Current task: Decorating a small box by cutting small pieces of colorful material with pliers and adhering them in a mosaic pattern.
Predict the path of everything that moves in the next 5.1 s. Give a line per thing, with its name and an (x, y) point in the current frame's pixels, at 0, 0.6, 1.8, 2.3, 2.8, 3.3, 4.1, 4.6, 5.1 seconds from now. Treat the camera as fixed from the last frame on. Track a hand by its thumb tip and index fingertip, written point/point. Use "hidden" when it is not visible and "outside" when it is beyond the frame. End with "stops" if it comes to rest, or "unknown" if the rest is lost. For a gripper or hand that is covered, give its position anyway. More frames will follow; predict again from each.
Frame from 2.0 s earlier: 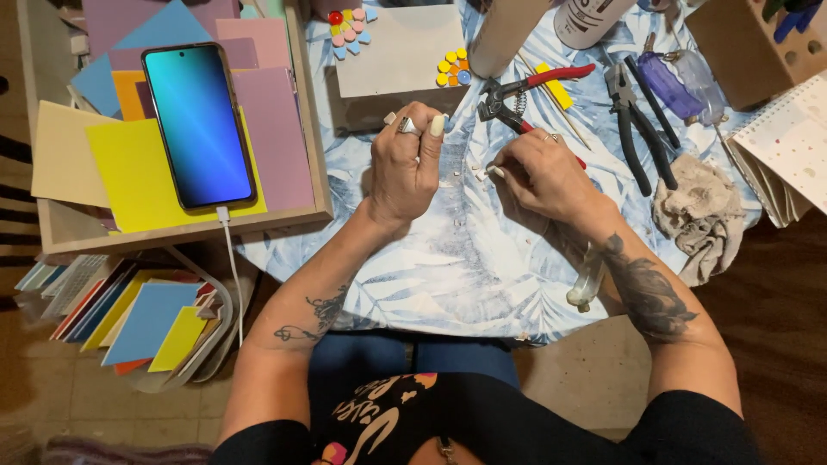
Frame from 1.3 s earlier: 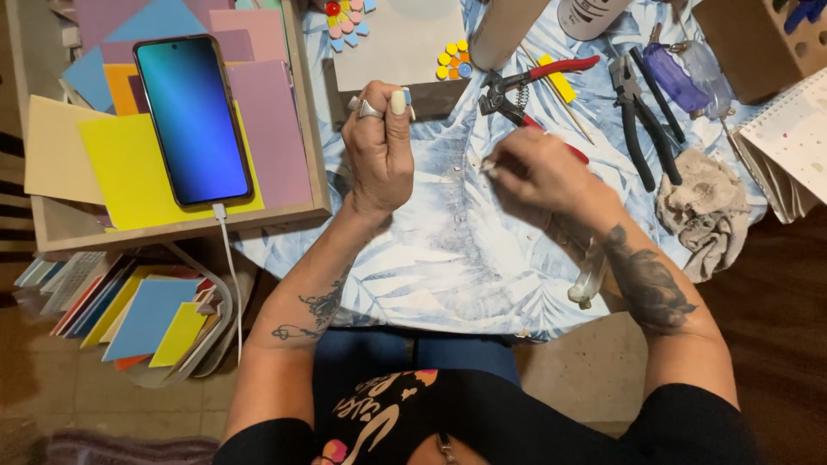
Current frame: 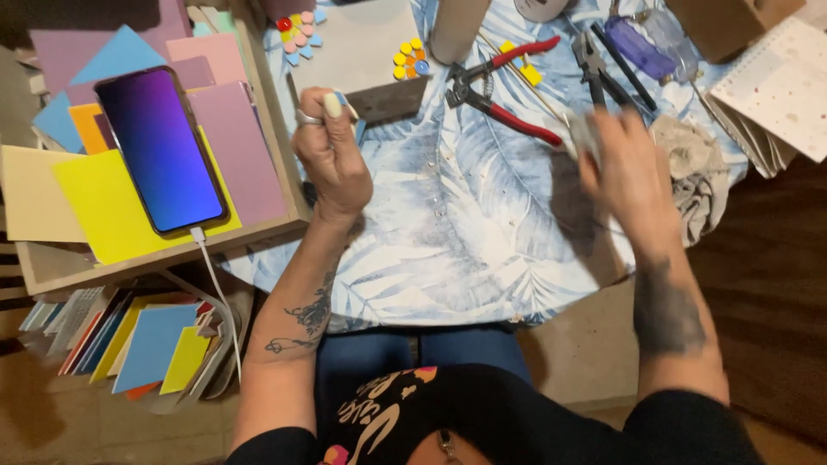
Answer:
crumpled beige rag: (691, 174) (691, 174) (691, 174) (691, 174) (691, 174) (707, 152) (630, 176) (422, 300) (381, 270)
clear-handled glass cutter: (581, 134) (556, 69) stops
red-handled tile nippers: (494, 89) (490, 83) (523, 68) stops
small blue mosaic tile: (341, 99) (322, 96) (297, 97) (327, 101) (346, 99) (359, 98) (349, 103) (319, 102) (325, 106)
left hand: (327, 106)/(351, 117) (310, 102)/(330, 113) (284, 105)/(309, 117) (317, 108)/(335, 116) (337, 103)/(350, 119) (351, 104)/(362, 119) (338, 106)/(354, 123) (307, 110)/(327, 126) (313, 113)/(336, 130)
right hand: (583, 159)/(590, 119) (502, 116)/(519, 113) (403, 129)/(420, 146) (400, 138)/(419, 137) (627, 91)/(649, 72) (722, 147)/(739, 129) (631, 157)/(657, 140) (441, 354)/(419, 293) (354, 229)/(366, 217)

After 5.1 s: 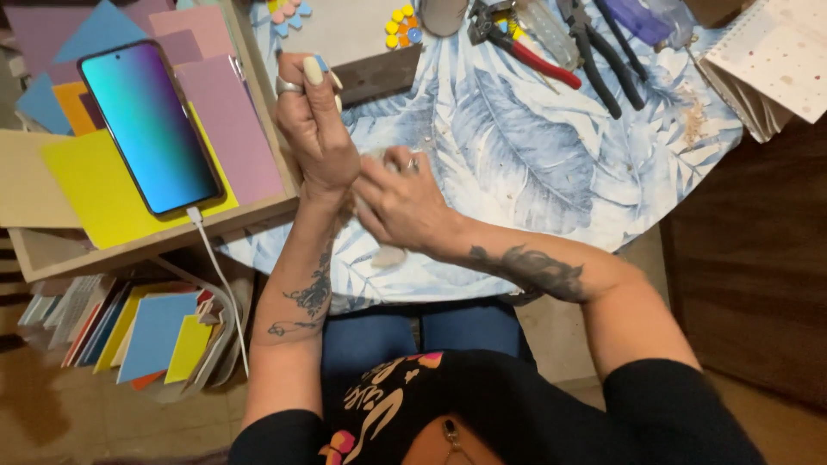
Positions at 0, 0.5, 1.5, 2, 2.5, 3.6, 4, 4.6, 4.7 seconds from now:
crumpled beige rag: (382, 239) (502, 138) (566, 151) (485, 144) (577, 162) (661, 124) (665, 120) (679, 103) (679, 103)
small blue mosaic tile: (320, 63) (353, 69) (364, 73) (374, 75) (384, 76) hidden hidden hidden hidden
left hand: (309, 70)/(332, 91) (340, 71)/(357, 95) (350, 74)/(363, 97) (361, 77)/(372, 99) (370, 80)/(383, 99) (431, 82)/(428, 108) (444, 100)/(442, 132) (445, 137)/(442, 146) (438, 117)/(437, 114)
right hand: (354, 200)/(365, 187) (488, 125)/(498, 107) (561, 130)/(564, 118) (469, 102)/(484, 86) (564, 144)/(568, 127) (632, 150)/(626, 135) (644, 113)/(667, 83) (460, 146)/(453, 136) (455, 159)/(452, 138)

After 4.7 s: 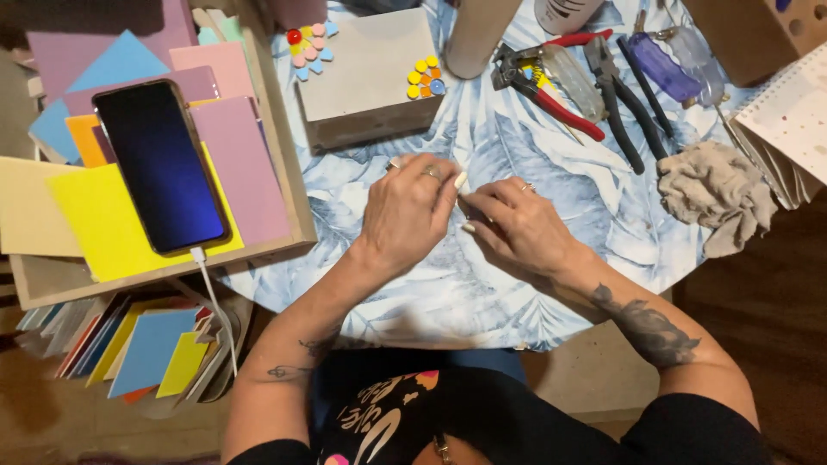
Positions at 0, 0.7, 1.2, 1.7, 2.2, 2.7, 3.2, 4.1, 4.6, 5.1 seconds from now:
grey box with mosaic flowers: (368, 78) (368, 78) (383, 106) (400, 136) (417, 169) (459, 219) (456, 226) stops
small blue mosaic tile: hidden hidden (468, 220) (469, 266) (471, 329) (468, 263) (465, 183) (472, 190) (470, 192) hidden
left hand: (458, 183)/(457, 176) (326, 222)/(416, 184) (441, 232)/(441, 205) (453, 212)/(465, 212) (472, 323)/(467, 316) (381, 269)/(371, 264) (449, 189)/(454, 175) (393, 173)/(377, 142) (374, 189)/(422, 151) (357, 206)/(400, 151)
right hand: (471, 217)/(470, 196) (414, 296)/(388, 218) unknown

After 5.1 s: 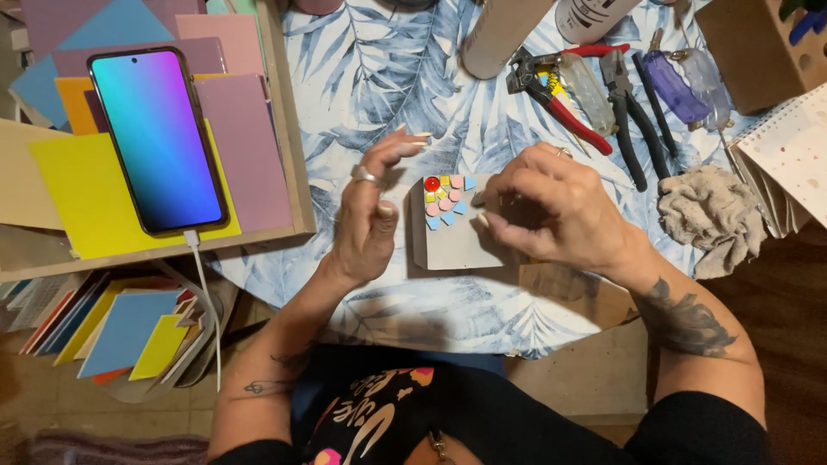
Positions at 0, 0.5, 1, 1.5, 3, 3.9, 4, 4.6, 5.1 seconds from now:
left hand: (379, 207)/(421, 152) (352, 211)/(387, 175) (357, 211)/(392, 179) (395, 302)/(400, 235) (419, 296)/(411, 233) (404, 298)/(404, 230) stops
right hand: (484, 216)/(488, 200) (455, 227)/(456, 219) (470, 241)/(463, 232) (451, 237)/(467, 226) (448, 223)/(460, 221) (463, 213)/(472, 205) stops

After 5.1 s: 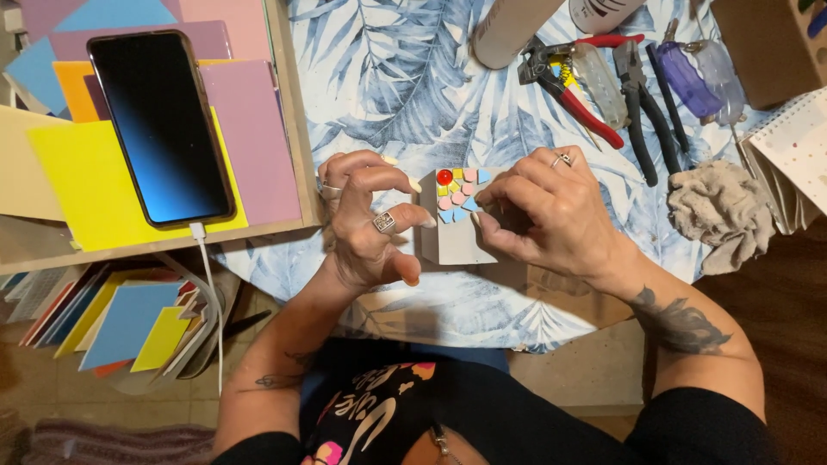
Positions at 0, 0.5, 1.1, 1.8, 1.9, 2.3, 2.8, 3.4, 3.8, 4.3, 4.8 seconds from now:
left hand: (422, 295)/(419, 225) (426, 295)/(420, 225) (419, 282)/(420, 224) stops
right hand: (475, 209)/(487, 204) (476, 210)/(488, 205) (477, 208)/(486, 206) (512, 196)/(520, 190) (512, 196)/(520, 189) (503, 196)/(514, 187) (495, 198)/(510, 190) (487, 199)/(502, 196) (488, 197)/(502, 195) (487, 209)/(500, 194) (492, 203)/(506, 197)

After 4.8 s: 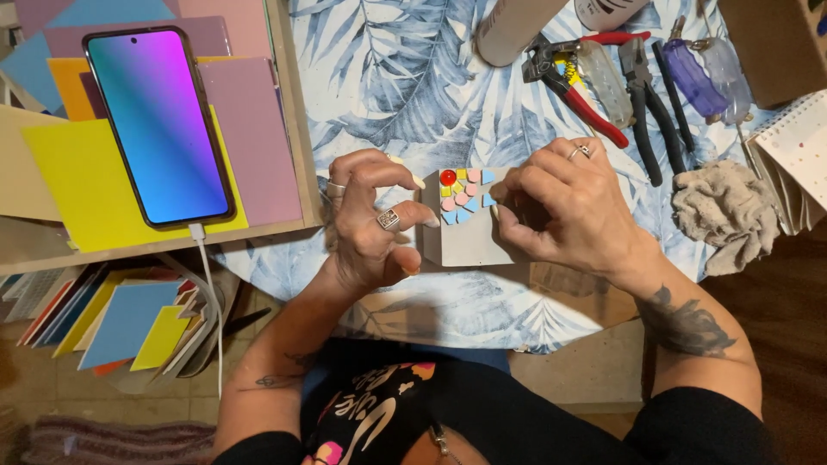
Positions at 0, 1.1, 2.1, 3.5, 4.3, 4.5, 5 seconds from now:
right hand: (496, 204)/(510, 198) (493, 199)/(500, 195) (499, 187)/(503, 180) (499, 189)/(490, 181) (498, 191)/(491, 181) (501, 189)/(491, 178) (502, 186)/(499, 171)

